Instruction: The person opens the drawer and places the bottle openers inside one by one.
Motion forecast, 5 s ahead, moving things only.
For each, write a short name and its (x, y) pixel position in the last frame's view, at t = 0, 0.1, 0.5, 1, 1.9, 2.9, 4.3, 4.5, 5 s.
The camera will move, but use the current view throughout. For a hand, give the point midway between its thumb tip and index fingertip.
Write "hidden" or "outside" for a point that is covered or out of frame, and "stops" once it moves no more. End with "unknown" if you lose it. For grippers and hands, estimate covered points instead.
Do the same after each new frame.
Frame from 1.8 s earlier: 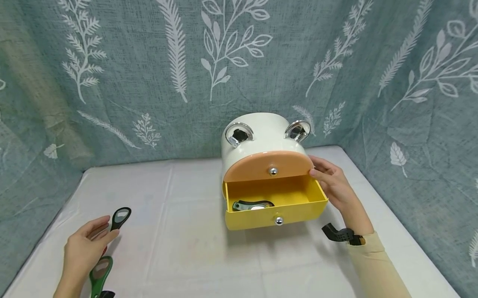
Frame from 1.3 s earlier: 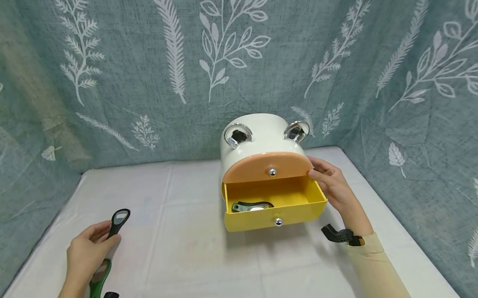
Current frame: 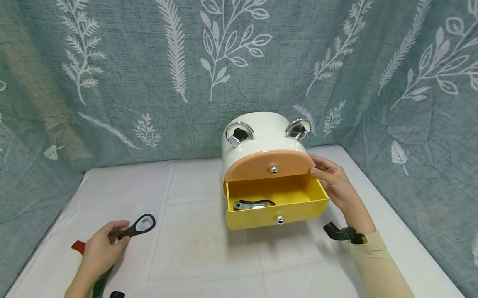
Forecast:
black bottle opener: (139, 227) (138, 226) (137, 222) (138, 222) (149, 194) (254, 193) (287, 194) stops
left hand: (122, 227) (122, 226) (126, 222) (126, 222) (131, 200) (232, 193) (270, 217) stops

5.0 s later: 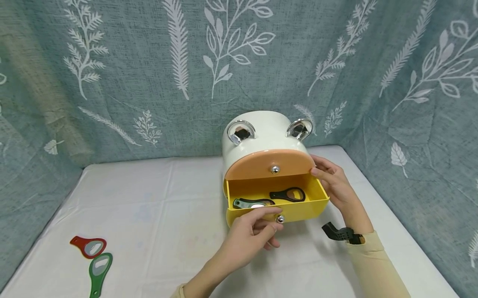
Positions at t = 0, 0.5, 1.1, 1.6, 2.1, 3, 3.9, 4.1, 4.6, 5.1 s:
yellow drawer: (277, 204) (277, 204) (276, 202) (274, 197) (273, 191) (269, 186) stops
left hand: (271, 216) (274, 219) (271, 212) (270, 204) (268, 197) (265, 190) (251, 206) (252, 206) (256, 204) (259, 204)

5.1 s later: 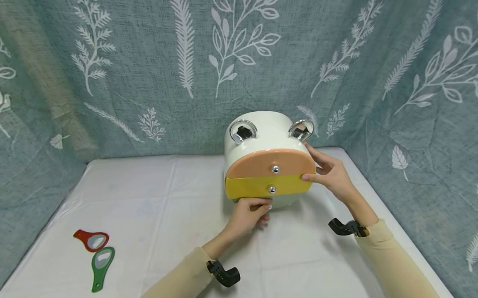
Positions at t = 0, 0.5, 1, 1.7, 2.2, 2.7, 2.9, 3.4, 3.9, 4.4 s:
left hand: (261, 203) (261, 204) (261, 204) (261, 203) (269, 211) (265, 203) (264, 202) (262, 202) (263, 204) (263, 207)

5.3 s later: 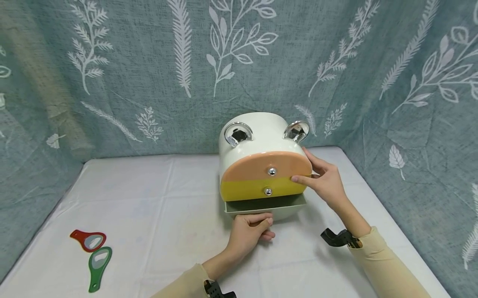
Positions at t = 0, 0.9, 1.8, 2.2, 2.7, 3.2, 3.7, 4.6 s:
green bottle opener: (98, 267) (98, 267) (98, 267) (98, 267) (98, 267) (98, 267) (99, 268) (109, 266)
pale green drawer: (267, 208) (266, 211) (269, 218) stops
left hand: (263, 215) (263, 221) (266, 230) (256, 240) (161, 249) (103, 242) (104, 246) (116, 250)

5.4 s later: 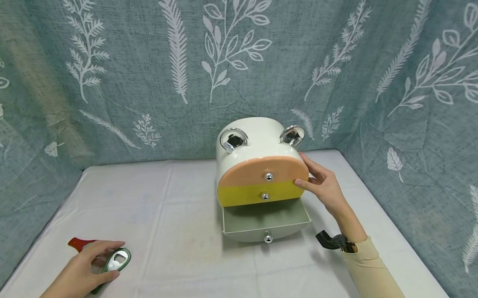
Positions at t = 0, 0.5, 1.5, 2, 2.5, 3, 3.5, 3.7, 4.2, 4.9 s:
green bottle opener: (111, 267) (117, 261) (158, 234) (197, 225) (239, 219) (264, 215) stops
left hand: (118, 255) (125, 254) (162, 225) (199, 217) (239, 213) (248, 213) (214, 218) (190, 223) (112, 221) (101, 229)

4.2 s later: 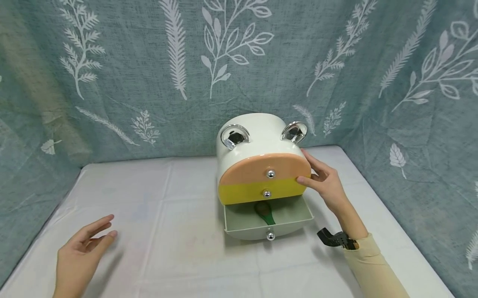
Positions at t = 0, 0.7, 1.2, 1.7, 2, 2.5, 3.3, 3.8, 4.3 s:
red bottle opener: (86, 246) (86, 246) (88, 246) (108, 243) (110, 245) (108, 245) (120, 242) (123, 242) (135, 239)
left hand: (111, 220) (100, 228) (117, 231) (128, 230) (108, 235) (99, 237) (109, 243) (115, 240) (123, 235)

